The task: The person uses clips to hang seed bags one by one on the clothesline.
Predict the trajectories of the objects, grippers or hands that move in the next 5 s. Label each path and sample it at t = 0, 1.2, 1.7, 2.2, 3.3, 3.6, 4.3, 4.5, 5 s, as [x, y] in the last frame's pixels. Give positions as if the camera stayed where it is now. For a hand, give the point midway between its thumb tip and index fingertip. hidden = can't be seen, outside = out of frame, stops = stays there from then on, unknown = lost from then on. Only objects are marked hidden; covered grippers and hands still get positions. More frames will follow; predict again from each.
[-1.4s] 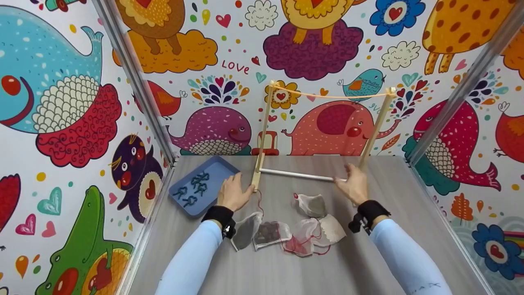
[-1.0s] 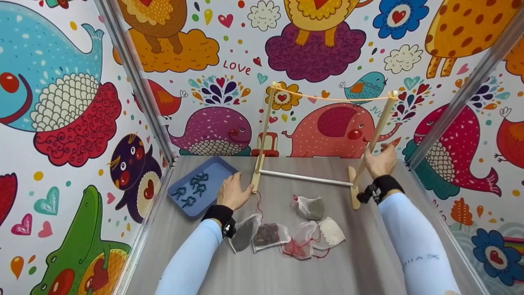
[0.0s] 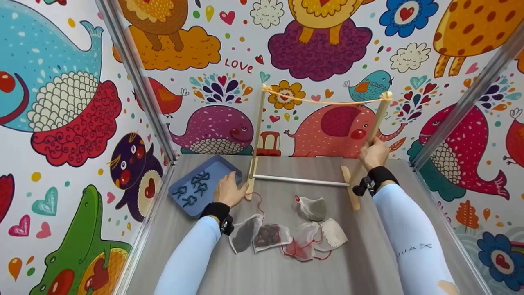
dark green clip: [190, 201] hidden hidden hidden [241, 179] [269, 189] [287, 184] [292, 183] [294, 187]
left hand: [241, 181] [198, 195] [206, 201] [199, 208] [248, 182] [266, 186] [262, 204] [262, 226] [253, 223]
right hand: [366, 145] [337, 185] [325, 191] [319, 194] [293, 194] [281, 196] [292, 195] [299, 193] [301, 196]

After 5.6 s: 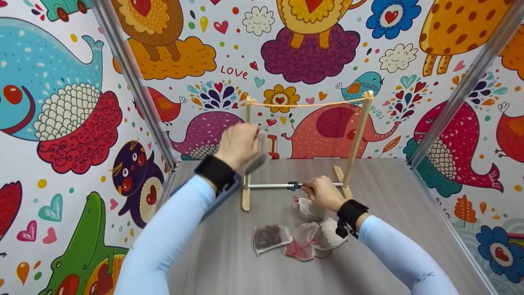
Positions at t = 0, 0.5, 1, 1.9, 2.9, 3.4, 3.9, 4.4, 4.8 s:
mesh bag of black seeds: [256, 156] [265, 118] [262, 119] [264, 124] [269, 135] stops
dark green clip: [295, 186] [284, 170] [283, 109] [276, 115] [273, 124] stops
dark green clip: [201, 192] [201, 192] [201, 192] [201, 192] [201, 192] [201, 192] [201, 192] [205, 200] [211, 203]
left hand: [259, 142] [262, 102] [261, 104] [265, 107] [200, 184] [212, 201] [214, 204] [210, 210] [211, 213]
right hand: [303, 194] [293, 175] [295, 119] [281, 122] [318, 176] [319, 188] [315, 192] [312, 194] [313, 197]

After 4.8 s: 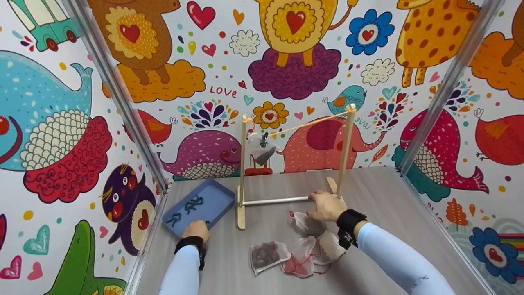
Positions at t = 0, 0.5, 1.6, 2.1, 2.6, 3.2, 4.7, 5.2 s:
mesh bag of brown seeds: [268, 256] [268, 256] [268, 256] [268, 256] [268, 256] [277, 254] [285, 154] [278, 153]
dark green clip: [206, 223] hidden [232, 199] [269, 203] [277, 201] [282, 201] [297, 194] [296, 139]
left hand: [206, 234] [209, 228] [238, 202] [266, 199] [271, 199] [280, 253] [283, 144] [275, 137]
right hand: [308, 210] [309, 212] [295, 215] [277, 213] [279, 210] [290, 210] [307, 203] [304, 148]

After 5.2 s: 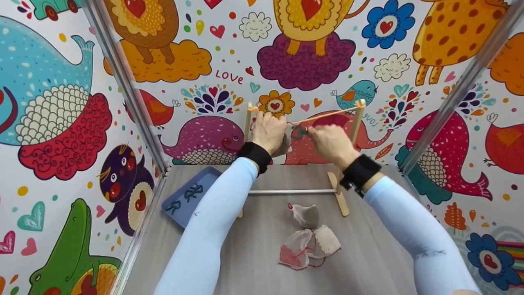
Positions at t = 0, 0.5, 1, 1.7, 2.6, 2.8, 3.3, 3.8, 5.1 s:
blue plastic tray: [196, 198] [196, 198] [196, 198] [196, 198] [201, 198] [201, 205] [202, 212] stops
dark green clip: [301, 132] [290, 125] [290, 135] stops
dark green clip: [189, 193] [189, 193] [189, 193] [189, 193] [189, 193] hidden hidden hidden [273, 193]
left hand: [280, 128] [279, 128] [280, 135] [212, 150] [199, 213] [203, 219] [203, 222] [199, 218] [271, 201]
right hand: [309, 141] [301, 129] [294, 145] [318, 160] [321, 192] [321, 193] [318, 196] [314, 200] [277, 200]

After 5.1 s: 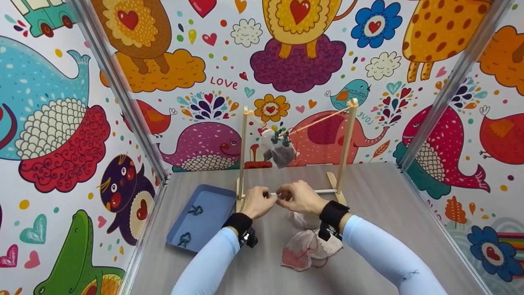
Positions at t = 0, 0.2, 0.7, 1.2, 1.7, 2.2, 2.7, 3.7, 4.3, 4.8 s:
mesh bag of red seeds: [297, 252] [297, 252] [297, 252] [297, 252] [297, 252] [301, 256] [293, 254] [249, 145] [255, 141] [255, 141]
dark green clip: [271, 195] [274, 194] [279, 197] [276, 200] [292, 197] [293, 200] [295, 201] [280, 170] [266, 122] [265, 127]
left hand: [271, 203] [279, 204] [279, 199] [272, 193] [298, 234] [306, 248] [296, 244] [247, 144] [252, 125] [254, 129]
right hand: [277, 202] [270, 206] [274, 208] [283, 207] [300, 201] [301, 204] [302, 203] [289, 176] [270, 124] [270, 136]

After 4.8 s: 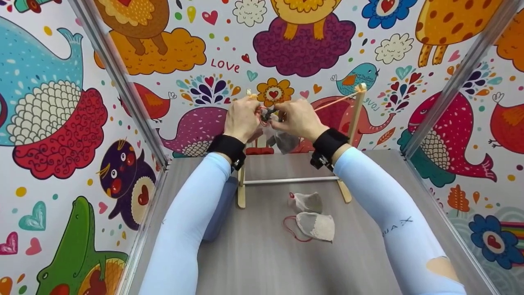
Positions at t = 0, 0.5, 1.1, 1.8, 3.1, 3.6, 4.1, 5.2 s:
mesh bag of white seeds: [317, 227] [317, 227] [317, 227] [317, 227] [317, 227] [323, 230] [323, 211] [312, 121]
dark green clip: hidden hidden hidden [217, 194] [290, 180] [292, 184] [306, 175] [316, 135]
left hand: [257, 115] [238, 131] [189, 225] [221, 202] [284, 201] [302, 225] [317, 200] [300, 119]
right hand: [273, 123] [286, 136] [309, 181] [303, 197] [299, 191] [302, 195] [317, 186] [325, 148]

